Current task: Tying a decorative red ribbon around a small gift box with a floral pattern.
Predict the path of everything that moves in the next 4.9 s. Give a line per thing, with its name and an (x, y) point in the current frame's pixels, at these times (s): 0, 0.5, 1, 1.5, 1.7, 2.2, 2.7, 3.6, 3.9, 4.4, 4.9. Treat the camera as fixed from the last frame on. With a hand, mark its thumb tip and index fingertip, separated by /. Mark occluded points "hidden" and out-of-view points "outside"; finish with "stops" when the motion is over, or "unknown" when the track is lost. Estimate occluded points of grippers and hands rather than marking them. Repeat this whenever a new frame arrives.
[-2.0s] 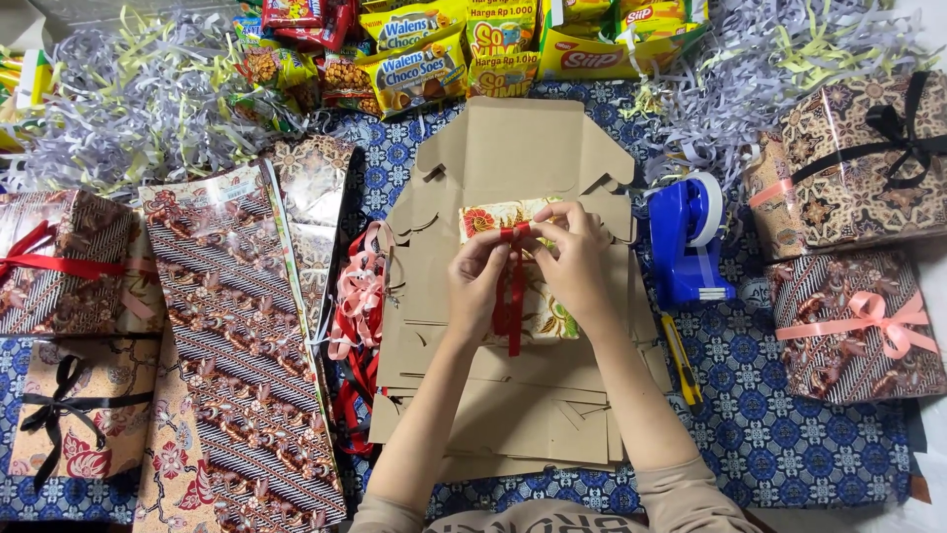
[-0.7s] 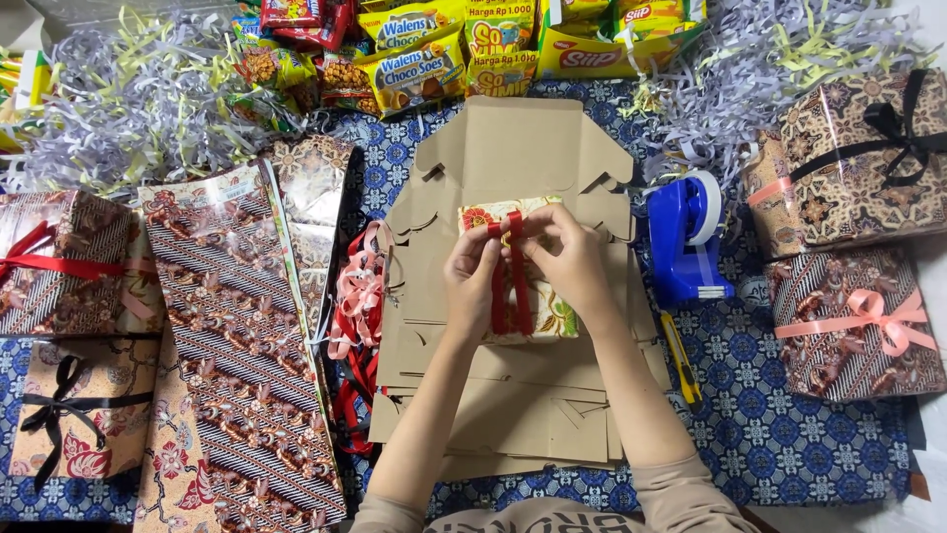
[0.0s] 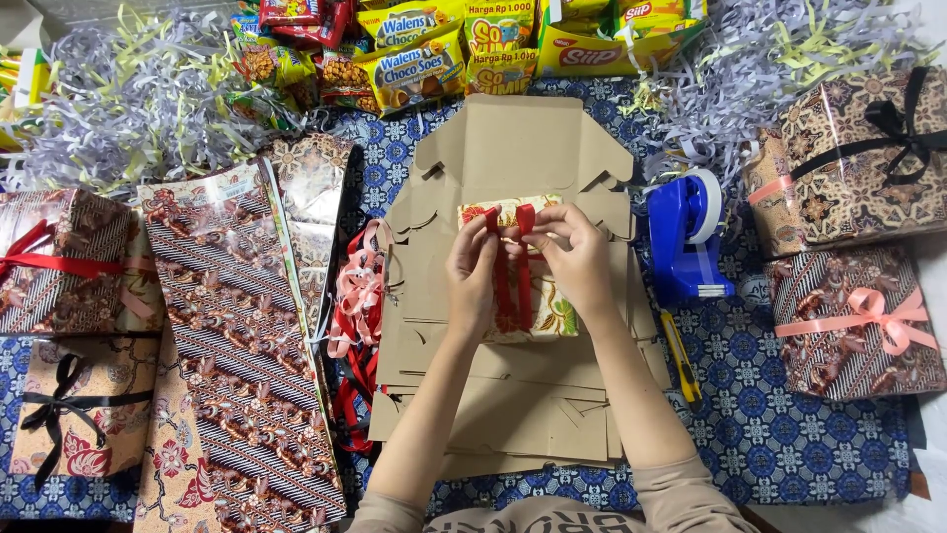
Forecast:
red satin ribbon: (512, 249) (514, 249) (519, 256) (516, 279) (515, 279) (517, 271) (516, 269) (514, 272) (514, 272) (511, 266) (507, 252)
left hand: (484, 238)/(483, 214) (496, 244)/(501, 218) (465, 260)/(478, 269) (463, 382)/(456, 359) (487, 329)/(473, 330) (503, 286)/(503, 279) (502, 294)/(506, 289) (487, 315)/(485, 314) (492, 326)/(491, 311) (512, 264)/(513, 257) (498, 242)/(501, 234)
right hand: (522, 232)/(535, 217) (518, 236)/(530, 226) (598, 207)/(594, 205) (601, 222)/(594, 200) (556, 251)/(549, 243) (518, 251)/(524, 247) (518, 233)/(525, 234) stops

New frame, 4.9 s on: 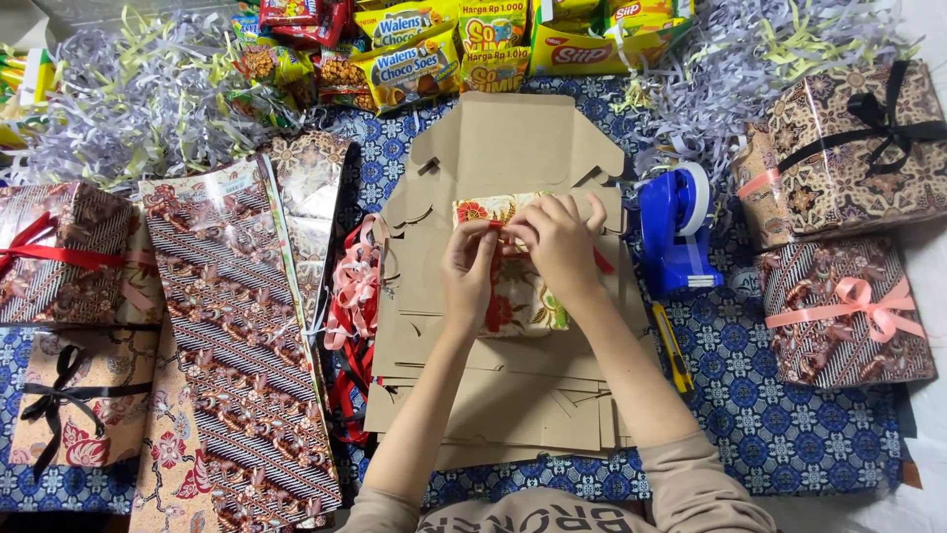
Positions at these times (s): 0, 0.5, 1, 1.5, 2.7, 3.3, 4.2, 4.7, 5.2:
red satin ribbon: (500, 241) (507, 238) (499, 236) (499, 238) (508, 242) (510, 243) (514, 251) stops
left hand: (490, 231)/(493, 223) (501, 233)/(503, 223) (488, 227)/(491, 219) (487, 229)/(490, 221) (512, 248)/(514, 221) (509, 229)/(517, 226) (509, 238)/(514, 241) (506, 237)/(511, 233) (511, 242)/(516, 242)
right hand: (506, 227)/(517, 226) (509, 213)/(514, 202) (511, 249)/(505, 234) (512, 248)/(509, 229) (518, 238)/(520, 233) (520, 224)/(527, 223) (513, 231)/(517, 232) (517, 232)/(511, 234) (527, 228)/(517, 234)

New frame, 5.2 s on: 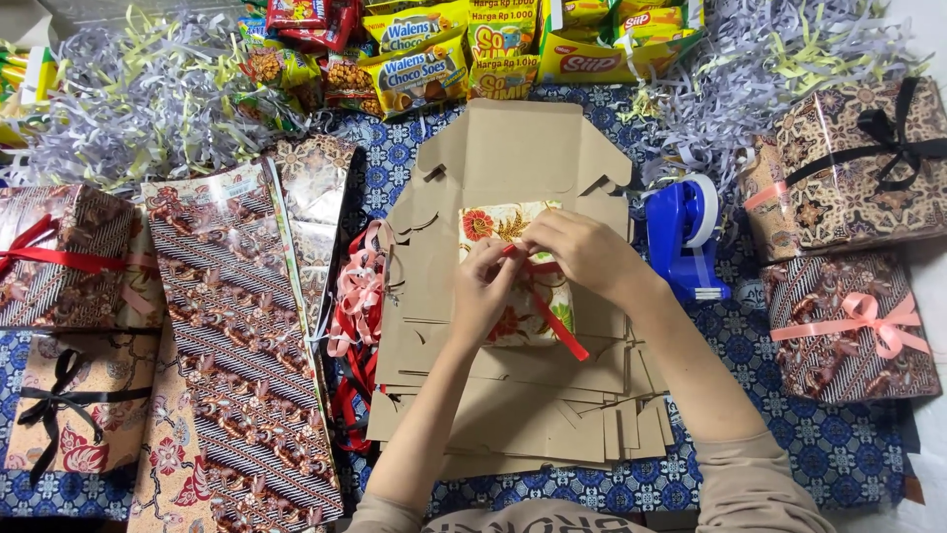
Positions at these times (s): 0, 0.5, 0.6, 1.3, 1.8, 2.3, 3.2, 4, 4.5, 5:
left hand: (519, 252)/(524, 252) (520, 253)/(526, 251) (522, 253)/(528, 254) (511, 246)/(513, 242) (508, 244)/(510, 239) (510, 243)/(509, 241) (512, 246)/(507, 239) (517, 250)/(510, 249) stops
right hand: (537, 238)/(525, 244) (535, 247)/(529, 248) (534, 247)/(530, 248) (532, 249)/(534, 226) (522, 270)/(534, 226) (519, 261)/(516, 259) (515, 263)/(520, 250) (513, 253)/(519, 253) (516, 264)/(521, 255) (521, 248)/(521, 241)

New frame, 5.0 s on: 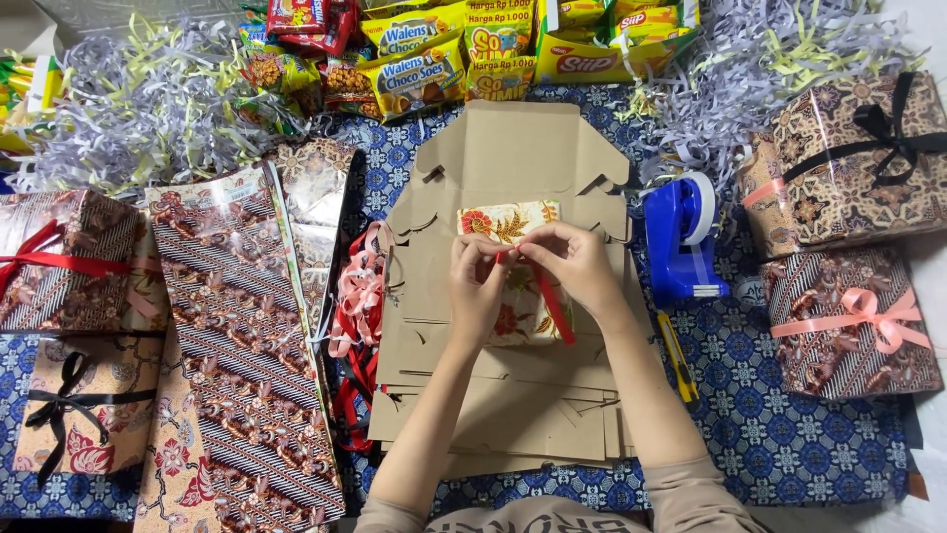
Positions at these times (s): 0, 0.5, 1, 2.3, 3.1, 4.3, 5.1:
left hand: (514, 249)/(507, 251) (509, 266)/(506, 269) (507, 291)/(503, 297) (507, 308)/(497, 289) (510, 243)/(493, 232) (503, 242)/(493, 218) (476, 293)/(490, 276)
right hand: (517, 247)/(518, 240) (519, 244)/(517, 235) (514, 234)/(511, 229) (544, 252)/(544, 236) (551, 255)/(523, 243) (562, 249)/(514, 240) (517, 283)/(509, 279)

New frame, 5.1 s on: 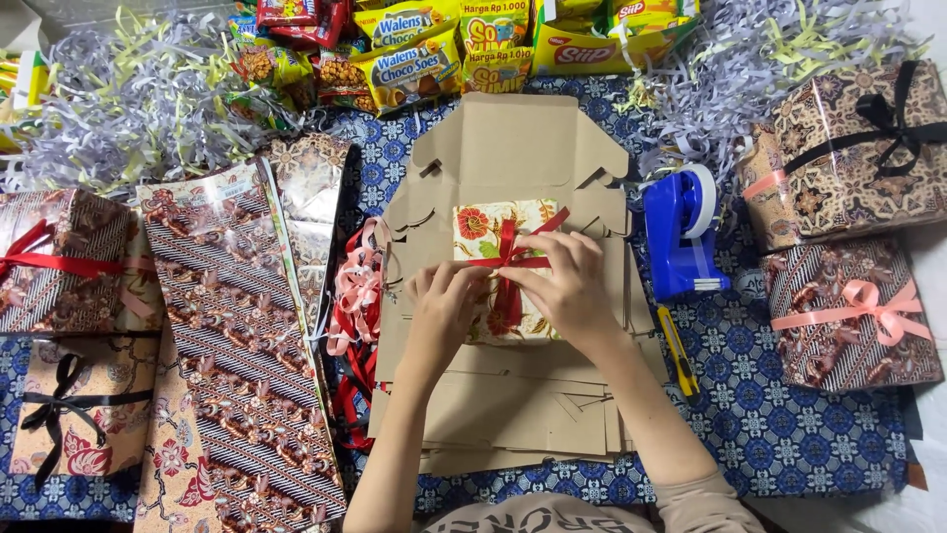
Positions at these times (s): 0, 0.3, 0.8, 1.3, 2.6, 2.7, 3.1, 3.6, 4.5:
left hand: (474, 288)/(488, 272) (493, 283)/(495, 267) (498, 273)/(497, 272) (498, 277)/(494, 278) (500, 289)/(503, 279) (510, 296)/(506, 285) (511, 289)/(509, 288) (489, 274)/(494, 250) (493, 296)/(476, 303)
right hand: (516, 278)/(507, 274) (513, 277)/(513, 272) (516, 267)/(517, 265) (512, 272)/(511, 270) (516, 264)/(522, 273) (514, 264)/(522, 273) (516, 262)/(520, 268) (515, 267)/(519, 275) (535, 316)/(534, 297)

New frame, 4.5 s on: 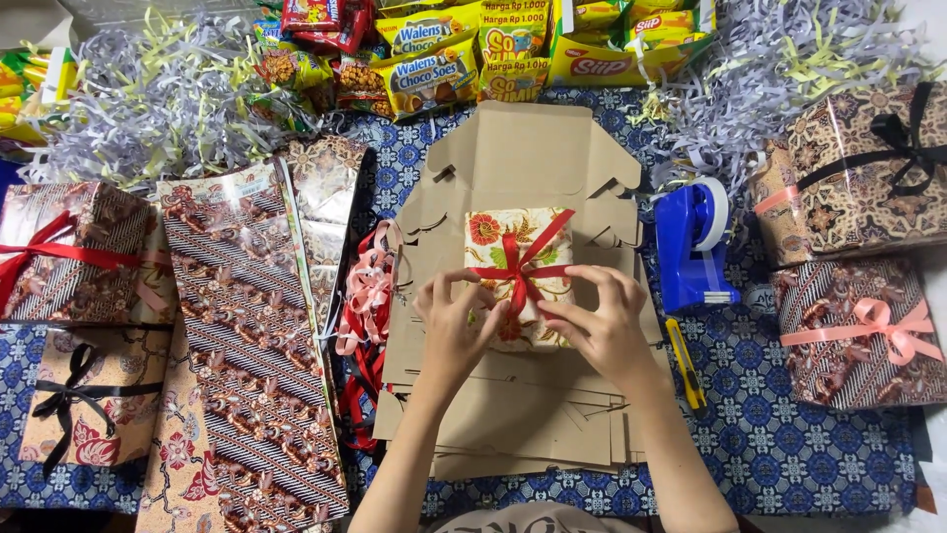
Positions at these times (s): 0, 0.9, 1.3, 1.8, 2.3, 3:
left hand: (503, 303)/(486, 309) (524, 323)/(505, 304) (503, 287)/(499, 278) (518, 297)/(519, 280) (525, 290)/(521, 286) (523, 276)/(521, 272)
right hand: (545, 324)/(544, 305) (547, 314)/(544, 301) (526, 297)/(536, 294) (533, 303)/(543, 303) (541, 297)/(542, 283) (541, 287)/(541, 283)

